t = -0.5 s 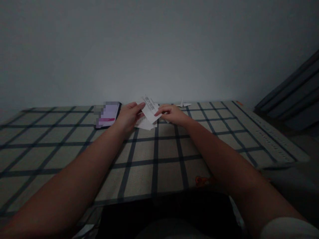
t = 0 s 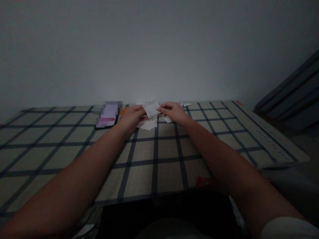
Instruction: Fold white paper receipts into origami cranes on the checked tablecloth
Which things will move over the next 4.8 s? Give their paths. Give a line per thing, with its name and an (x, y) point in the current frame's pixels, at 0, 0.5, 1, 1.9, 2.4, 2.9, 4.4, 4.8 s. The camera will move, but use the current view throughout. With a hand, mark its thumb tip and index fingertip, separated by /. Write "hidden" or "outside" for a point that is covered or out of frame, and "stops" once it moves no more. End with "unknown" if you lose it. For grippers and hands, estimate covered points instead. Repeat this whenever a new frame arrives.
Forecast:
white printed paper receipt: (152, 110) (153, 111) (155, 115) (155, 114) (156, 114) (155, 115) (154, 121) (155, 121)

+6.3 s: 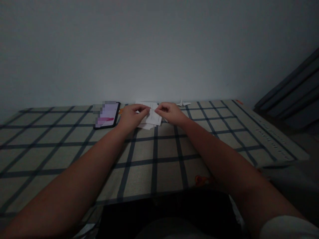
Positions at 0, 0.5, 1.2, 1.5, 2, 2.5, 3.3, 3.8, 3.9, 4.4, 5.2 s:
white printed paper receipt: (154, 117) (154, 114) (153, 112) (154, 111) (157, 112) (152, 108) (153, 112) (152, 106) (152, 102) (153, 103) (153, 100)
left hand: (149, 110)/(150, 111) (150, 108)/(150, 110) (147, 107)/(147, 112) (146, 107)/(148, 109) (151, 111)/(151, 107) (147, 107)/(147, 111) (157, 113)/(157, 116) (143, 104)/(144, 105) (141, 103)/(140, 102) (142, 107)/(144, 103) (147, 106)/(144, 108)
right hand: (155, 112)/(157, 114) (158, 106)/(161, 111) (157, 108)/(160, 114) (159, 108)/(161, 113) (160, 106)/(163, 111) (158, 109)/(158, 112) (155, 113)/(157, 115) (162, 103)/(166, 106) (164, 102)/(167, 105) (165, 103)/(163, 101) (163, 101)/(163, 104)

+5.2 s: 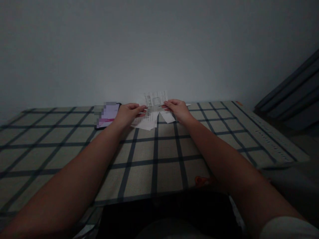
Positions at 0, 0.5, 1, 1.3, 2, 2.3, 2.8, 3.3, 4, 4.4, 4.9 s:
white printed paper receipt: (154, 101) (153, 100) (154, 101) (153, 103) (153, 106) (151, 110) (148, 108) (150, 109) (152, 113) (153, 115) (153, 117)
left hand: (147, 107)/(144, 109) (149, 109)/(144, 103) (151, 110)/(148, 103) (153, 112)/(150, 106) (154, 114)/(150, 108) (156, 117)/(154, 110) (154, 115)/(152, 108) (142, 105)/(147, 103) unknown
right hand: (163, 102)/(163, 105) (163, 103)/(164, 101) (158, 107)/(158, 108) (157, 109)/(158, 110) (157, 110)/(159, 111) (155, 112)/(159, 114) (155, 111)/(155, 111) (158, 111)/(158, 112) (157, 111)/(158, 111) stops

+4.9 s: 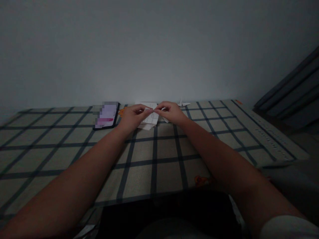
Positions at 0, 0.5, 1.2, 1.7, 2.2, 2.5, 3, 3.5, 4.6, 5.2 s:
right hand: (155, 111)/(155, 112) (155, 110)/(155, 105) (154, 109)/(156, 110) (154, 111)/(154, 111) (155, 112)/(155, 111) (154, 109)/(154, 109) (154, 108)/(153, 107) (154, 109)/(153, 108) (154, 112)/(154, 112) (154, 113)/(153, 113)

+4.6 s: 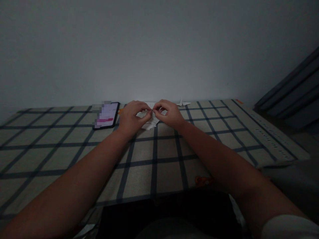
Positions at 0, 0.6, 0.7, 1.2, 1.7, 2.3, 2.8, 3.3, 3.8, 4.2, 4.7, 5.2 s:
white printed paper receipt: (153, 118) (153, 118) (152, 118) (153, 117) (153, 117) (153, 116) (153, 116) (151, 114) (152, 113) (153, 115) (151, 110) (149, 111)
left hand: (151, 112)/(150, 112) (151, 112)/(150, 112) (151, 113)/(150, 112) (150, 112)/(150, 110) (150, 112)/(150, 111) (150, 111)/(150, 110) (150, 111)/(149, 111) (148, 106)/(146, 107) (152, 107)/(148, 108) (153, 109)/(152, 111) (148, 106)/(147, 107) (151, 110)/(152, 110)
right hand: (155, 111)/(154, 112) (154, 113)/(154, 113) (154, 113)/(153, 112) (154, 111)/(153, 111) (154, 111)/(154, 111) (154, 111)/(154, 110) (152, 111)/(154, 111) (153, 109)/(155, 108) (154, 107)/(156, 103) (154, 108)/(154, 109) (153, 109)/(153, 109) (153, 109)/(153, 107)

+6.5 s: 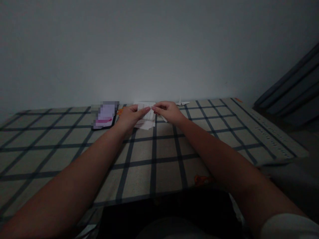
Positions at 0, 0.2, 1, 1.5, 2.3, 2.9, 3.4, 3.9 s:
white printed paper receipt: (146, 112) (147, 110) (150, 110) (153, 109) (153, 107) (151, 108) stops
right hand: (152, 109)/(152, 110) (153, 106)/(154, 109) (155, 104)/(158, 108) (153, 108)/(155, 109) (157, 103)/(156, 107) (153, 111)/(156, 110) (152, 115)/(153, 114) (152, 111)/(155, 113)

